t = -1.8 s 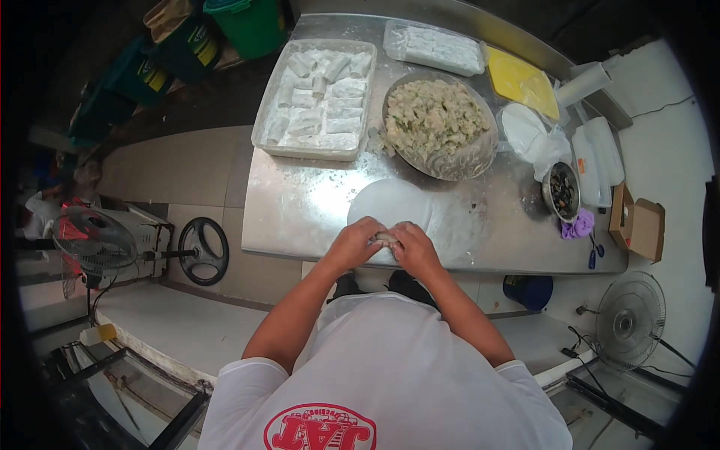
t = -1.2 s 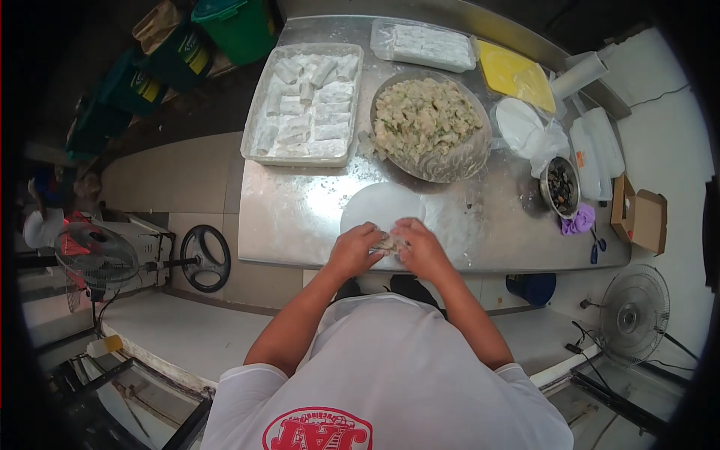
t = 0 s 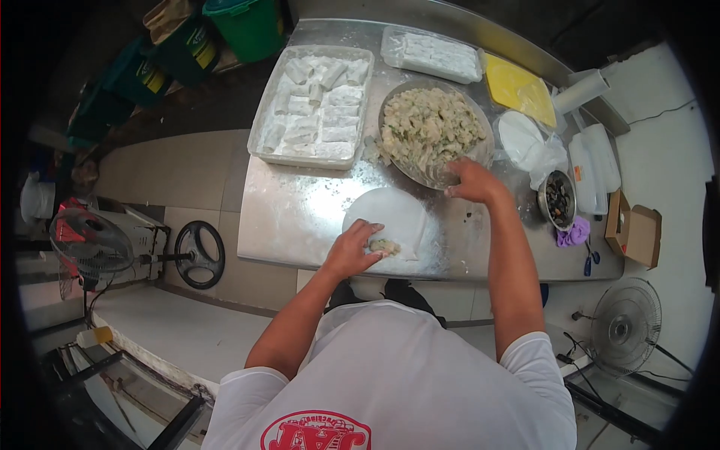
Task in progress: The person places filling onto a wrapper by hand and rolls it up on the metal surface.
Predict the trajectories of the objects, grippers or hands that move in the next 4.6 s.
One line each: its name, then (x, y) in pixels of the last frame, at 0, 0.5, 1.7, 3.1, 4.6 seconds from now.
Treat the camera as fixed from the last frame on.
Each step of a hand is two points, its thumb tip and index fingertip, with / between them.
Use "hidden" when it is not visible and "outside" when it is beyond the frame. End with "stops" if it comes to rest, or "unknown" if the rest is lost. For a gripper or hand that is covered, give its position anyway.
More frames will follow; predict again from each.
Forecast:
left hand: (383, 256)/(381, 228) (382, 256)/(382, 228) (387, 259)/(386, 242) (386, 246)/(379, 229) (386, 258)/(392, 241)
right hand: (449, 193)/(449, 165) (443, 204)/(432, 193) (402, 253)/(401, 252) (572, 194)/(574, 187) (405, 250)/(404, 244)

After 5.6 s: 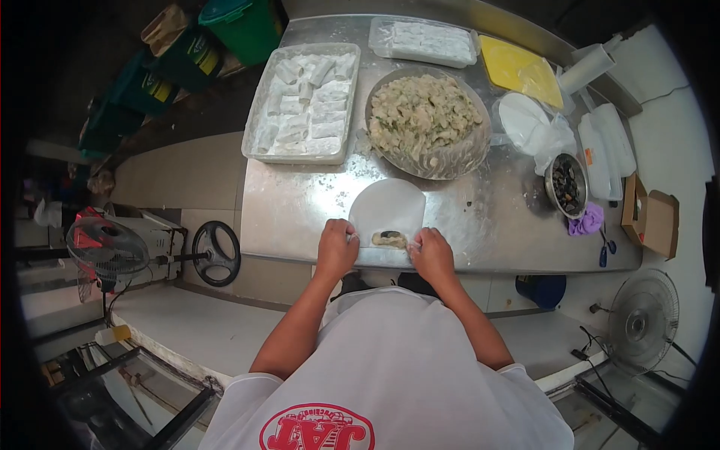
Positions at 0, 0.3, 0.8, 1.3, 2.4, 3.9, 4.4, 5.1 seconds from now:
portion of pale filling: (389, 241) (395, 238) (403, 237) hidden hidden hidden hidden hidden
left hand: (354, 235)/(349, 227) (381, 240)/(380, 216) (396, 242)/(398, 225) (393, 230)/(395, 210) (383, 251)/(393, 235) (383, 233)/(386, 218) (384, 217)/(388, 209) (376, 230)/(379, 209)
right hand: (412, 248)/(421, 242) (407, 238)/(418, 231) (414, 235)/(420, 227) (410, 250)/(409, 240) (401, 249)/(398, 234) (398, 229)/(395, 215) (397, 221)/(394, 212) (393, 231)/(389, 216)

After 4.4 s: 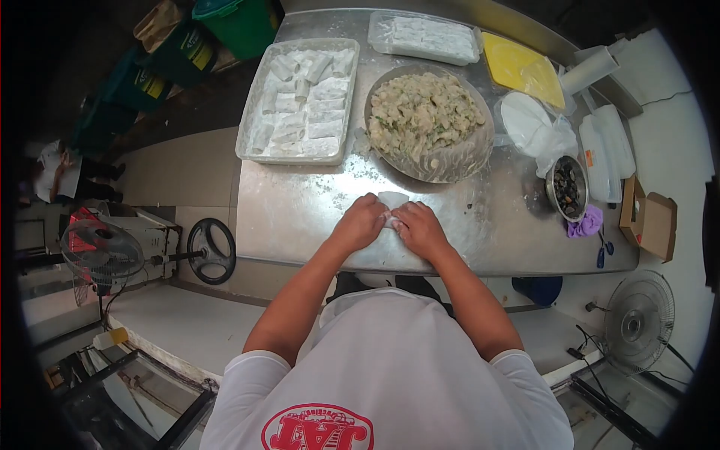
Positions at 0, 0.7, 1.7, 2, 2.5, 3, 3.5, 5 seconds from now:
round white wrapper: (391, 210) (383, 220) (333, 213) (322, 201) (270, 97) hidden hidden hidden
left hand: (384, 220)/(387, 211) (375, 234)/(379, 212) (329, 216)/(333, 192) (324, 197)/(324, 179) (279, 99)/(275, 91) (281, 29)/(268, 16) (519, 142)/(520, 137) (334, 254)/(334, 245)
right hand: (397, 224)/(394, 215) (392, 234)/(389, 219) (390, 146)/(396, 122) (323, 225)/(323, 190) (390, 248)/(391, 237) (437, 254)/(436, 244) (534, 247)/(534, 239) (370, 237)/(374, 217)

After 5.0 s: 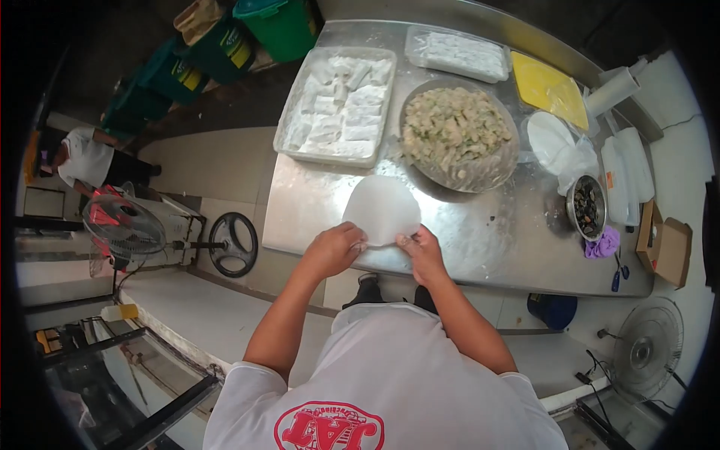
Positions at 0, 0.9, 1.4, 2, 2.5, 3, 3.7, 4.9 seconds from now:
portion of pale filling: hidden hidden hidden hidden (415, 156) (425, 164) (395, 240) (396, 241)
left hand: (359, 251)/(360, 243) (375, 265)/(384, 251) (377, 248)/(385, 228) (401, 252)/(396, 244) (412, 253)/(402, 234) (412, 252)/(411, 231) (387, 252)/(390, 223) (387, 249)/(391, 234)
right hand: (395, 238)/(401, 220) (391, 260)/(397, 241) (399, 249)/(405, 227) (426, 193)/(435, 170) (411, 167)/(412, 146) (421, 172)/(421, 158) (399, 249)/(394, 231) (424, 236)/(423, 229)

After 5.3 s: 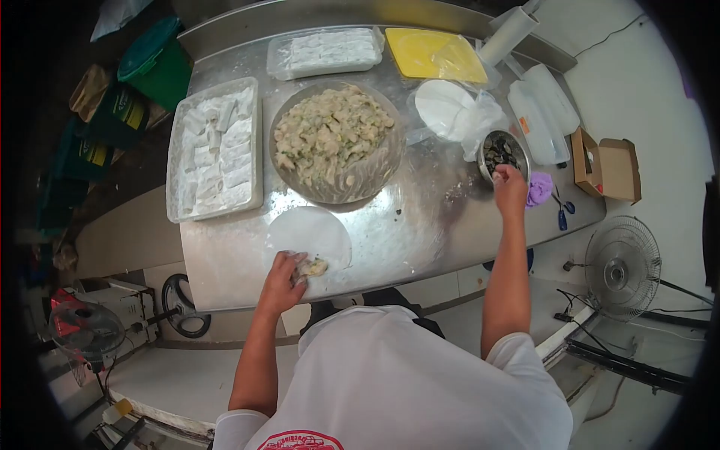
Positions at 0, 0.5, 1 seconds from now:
left hand: (303, 282)/(307, 260) (297, 274)/(292, 252) (312, 278)/(302, 253)
right hand: (496, 174)/(498, 168) (497, 168)/(500, 155) (496, 157)/(500, 152)

